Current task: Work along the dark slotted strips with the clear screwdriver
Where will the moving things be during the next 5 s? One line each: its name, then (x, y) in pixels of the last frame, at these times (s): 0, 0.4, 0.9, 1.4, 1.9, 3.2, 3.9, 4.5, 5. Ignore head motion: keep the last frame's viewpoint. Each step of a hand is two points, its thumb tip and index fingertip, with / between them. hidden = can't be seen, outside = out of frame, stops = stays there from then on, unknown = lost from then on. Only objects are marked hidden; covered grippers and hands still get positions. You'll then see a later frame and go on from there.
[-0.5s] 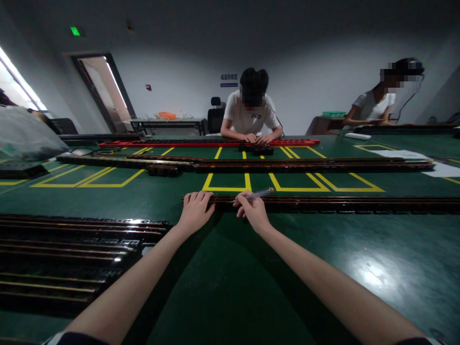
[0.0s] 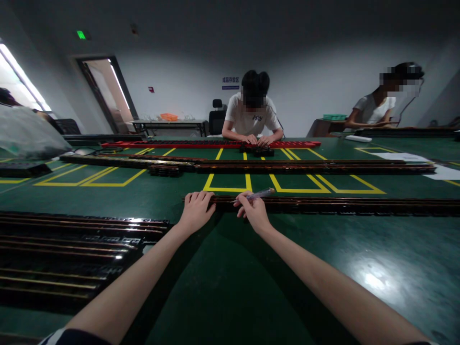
dark slotted strip with copper rails: (349, 205) (349, 205) (349, 205) (349, 205) (346, 206) (335, 206) stops

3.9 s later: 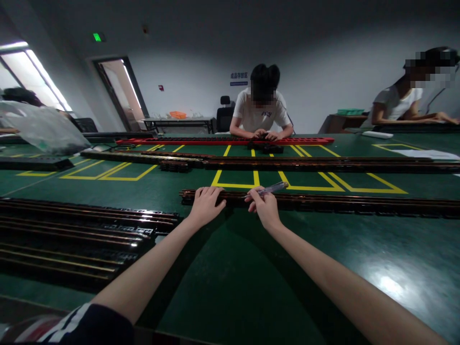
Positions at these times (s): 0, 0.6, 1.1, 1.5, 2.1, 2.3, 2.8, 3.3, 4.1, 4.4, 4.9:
clear screwdriver: (269, 190) (269, 190) (269, 190) (273, 187) (278, 190) (281, 189) (283, 191) stops
dark slotted strip with copper rails: (351, 204) (347, 203) (347, 203) (361, 205) (367, 205) (363, 203) (357, 204) stops
left hand: (224, 199)/(224, 191) (224, 199)/(223, 191) (224, 198)/(223, 191) (224, 197)/(222, 192) (232, 200)/(235, 190) (234, 201)/(236, 190) (235, 201)/(237, 190) (235, 201)/(237, 190) (239, 199)/(235, 191) stops
right hand: (249, 188)/(248, 195) (248, 189)/(248, 196) (249, 191)/(249, 197) (256, 188)/(255, 195) (259, 192)/(257, 196) (261, 191)/(260, 196) (262, 193)/(262, 197) stops

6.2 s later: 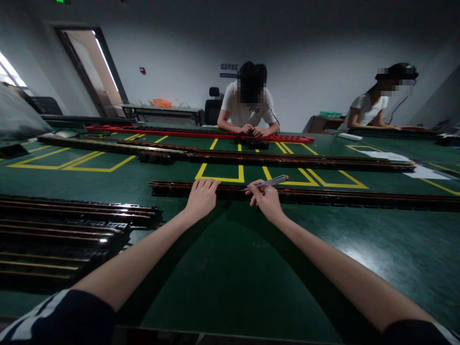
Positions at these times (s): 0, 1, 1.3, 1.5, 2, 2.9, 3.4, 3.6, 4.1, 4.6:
dark slotted strip with copper rails: (318, 196) (316, 195) (317, 195) (316, 195) (317, 196) (317, 196) (310, 196) stops
left hand: (214, 190)/(219, 183) (213, 190)/(219, 183) (212, 190)/(219, 183) (212, 191)/(219, 183) (213, 190)/(219, 184) (212, 190)/(219, 183) (206, 190)/(214, 185) (207, 190)/(217, 184) (223, 194)/(220, 186) (221, 191)/(221, 184)

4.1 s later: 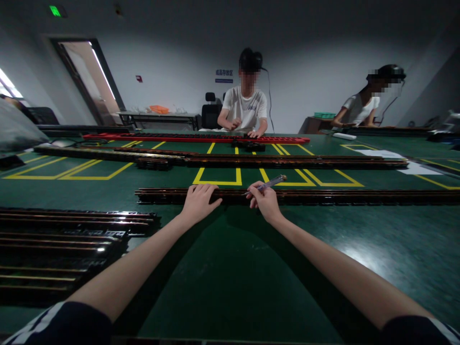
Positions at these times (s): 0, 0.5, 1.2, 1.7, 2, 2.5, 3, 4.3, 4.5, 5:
dark slotted strip with copper rails: (305, 196) (305, 196) (298, 196) (298, 196) (297, 196) (294, 196) (291, 196) (290, 195) (289, 196) (286, 195)
left hand: (221, 198)/(218, 190) (218, 195)/(218, 188) (210, 195)/(217, 188) (210, 194)/(217, 188) (211, 194)/(217, 188) (207, 194)/(217, 188) (208, 194)/(217, 187) (218, 195)/(215, 187) (218, 195)/(216, 188) (215, 194)/(218, 185)

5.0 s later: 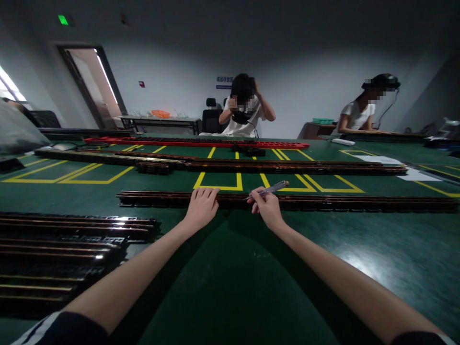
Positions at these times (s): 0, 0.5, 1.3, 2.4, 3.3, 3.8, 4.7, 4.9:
dark slotted strip with copper rails: (287, 201) (286, 202) (286, 203) (281, 201) (277, 201) (277, 201) (274, 202) (273, 202)

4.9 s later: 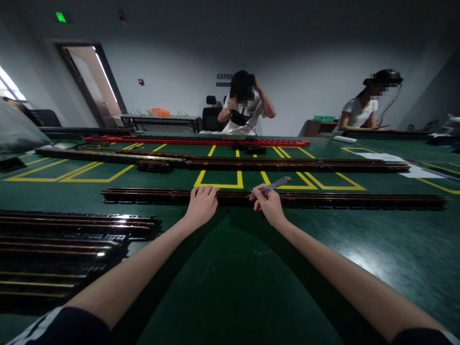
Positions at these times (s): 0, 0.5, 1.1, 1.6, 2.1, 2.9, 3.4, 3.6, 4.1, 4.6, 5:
dark slotted strip with copper rails: (274, 199) (274, 199) (275, 199) (274, 199) (269, 199) (263, 199) (261, 199) (261, 199) (256, 199) stops

